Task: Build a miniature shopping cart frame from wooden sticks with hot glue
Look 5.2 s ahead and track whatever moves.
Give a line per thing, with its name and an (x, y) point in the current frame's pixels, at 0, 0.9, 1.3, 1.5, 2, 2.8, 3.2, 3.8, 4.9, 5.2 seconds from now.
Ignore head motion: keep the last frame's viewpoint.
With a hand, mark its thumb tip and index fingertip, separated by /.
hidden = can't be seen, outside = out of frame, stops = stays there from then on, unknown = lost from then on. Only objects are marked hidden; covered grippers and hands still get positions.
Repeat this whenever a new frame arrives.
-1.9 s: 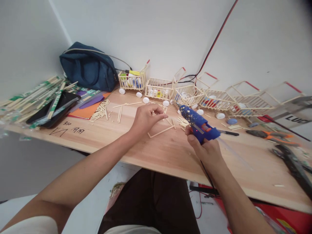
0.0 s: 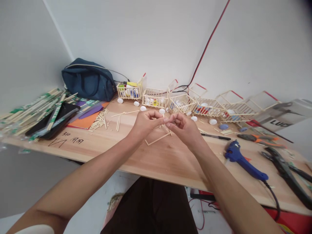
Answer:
short wooden stick: (165, 120) (170, 125) (166, 128) (166, 127) (164, 128) (164, 129) (163, 129) (163, 128) (162, 128) hidden
left hand: (172, 120)/(162, 122) (151, 126)/(154, 128) (155, 124)/(155, 127) (157, 123)/(157, 126) (157, 121)/(155, 126) (156, 122)/(155, 128) stops
right hand: (165, 124)/(170, 123) (168, 124)/(170, 125) (167, 127)/(168, 130) (167, 125)/(168, 128) (165, 127)/(165, 130) stops

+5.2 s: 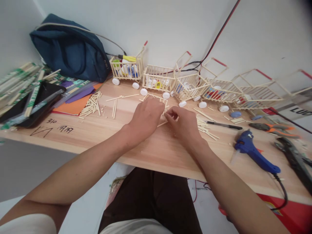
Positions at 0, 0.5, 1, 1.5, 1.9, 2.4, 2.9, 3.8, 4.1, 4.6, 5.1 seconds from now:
left hand: (160, 110)/(159, 115) (158, 111)/(159, 116) (158, 111)/(159, 116) (159, 111)/(160, 116) (158, 110)/(158, 115) (161, 110)/(160, 114) (163, 110)/(164, 114) (161, 109)/(163, 112) (160, 108)/(164, 109) (160, 104)/(162, 106) (164, 108)/(165, 110)
right hand: (168, 115)/(167, 118) (169, 115)/(169, 119) (169, 115)/(170, 118) (168, 114)/(170, 118) (176, 106)/(177, 111) (172, 114)/(172, 118) (169, 118)/(178, 123) (181, 104)/(176, 115) (190, 99)/(181, 109) (175, 113)/(175, 119) (171, 117)/(174, 121)

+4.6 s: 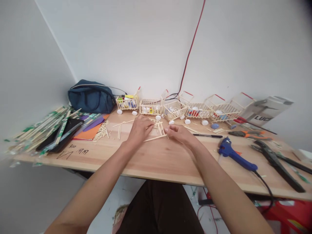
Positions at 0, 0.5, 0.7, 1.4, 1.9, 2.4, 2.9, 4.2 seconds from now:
short wooden stick: (160, 129) (162, 132) (162, 132) stops
left hand: (154, 125)/(155, 126) (157, 127)/(158, 128) stops
right hand: (164, 129)/(167, 135) (162, 133)/(166, 136) (162, 133)/(167, 137) (164, 131)/(168, 137) (163, 134)/(166, 136) (163, 134)/(167, 135) (162, 135)/(167, 138) (170, 123)/(170, 127)

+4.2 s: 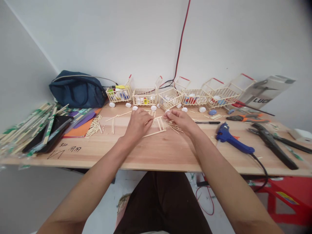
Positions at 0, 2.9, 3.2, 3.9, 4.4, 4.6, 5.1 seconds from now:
short wooden stick: hidden hidden (133, 109) (164, 119) stops

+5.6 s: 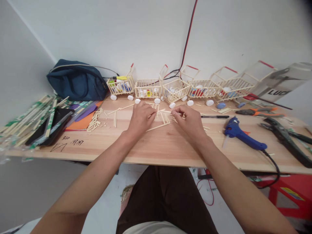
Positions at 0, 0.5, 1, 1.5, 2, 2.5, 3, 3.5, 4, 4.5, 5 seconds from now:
four-sided wooden stick frame: (157, 120) (157, 120) (157, 120) (157, 119) (157, 119) (156, 119) (146, 108) (148, 112) (149, 113) (150, 115) (151, 117)
short wooden stick: (163, 118) (163, 118) (163, 118) (163, 117) (162, 116) (161, 115) (151, 103) (153, 106) (155, 109) (156, 110) (158, 113)
short wooden stick: (166, 112) (168, 111) (168, 110) (169, 114) (173, 112) (192, 100) (170, 111) (168, 114) (161, 118) (163, 119) (171, 120)
left hand: (155, 113)/(157, 115) (155, 113)/(157, 115) (155, 113)/(157, 114) (155, 112)/(157, 113) (154, 112)/(156, 113) (153, 112)/(155, 114) (141, 102)/(144, 102) (144, 103)/(147, 104) (147, 106)/(149, 107) (147, 107)/(150, 107) (151, 111)/(153, 109)
right hand: (174, 113)/(174, 116) (176, 111)/(175, 113) (176, 111)/(176, 114) (176, 111)/(178, 117) (181, 108)/(184, 119) (196, 98)/(195, 107) (176, 113)/(174, 112) (174, 113)/(171, 112) (184, 109)/(181, 111) (167, 121)/(170, 122) (179, 121)/(178, 123)

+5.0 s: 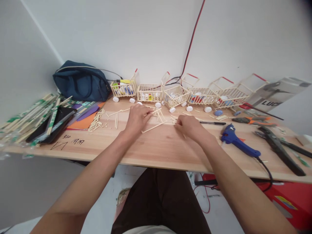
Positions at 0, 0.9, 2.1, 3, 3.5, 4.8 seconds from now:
four-sided wooden stick frame: (152, 120) (154, 125) (154, 126) (154, 133) stops
short wooden stick: (159, 116) hidden (161, 121) (162, 132) stops
short wooden stick: (171, 124) (158, 121) (170, 110) (178, 111) (178, 111) (173, 107)
left hand: (152, 114)/(154, 113) (152, 118)/(156, 119) (152, 119)/(156, 120) (154, 126)/(157, 128) (153, 126)/(156, 128) (179, 107)/(174, 108)
right hand: (179, 126)/(178, 127) (162, 122)/(163, 126) (170, 114)/(173, 119) (179, 113)/(181, 118) (178, 113)/(181, 118) (172, 110)/(169, 114)

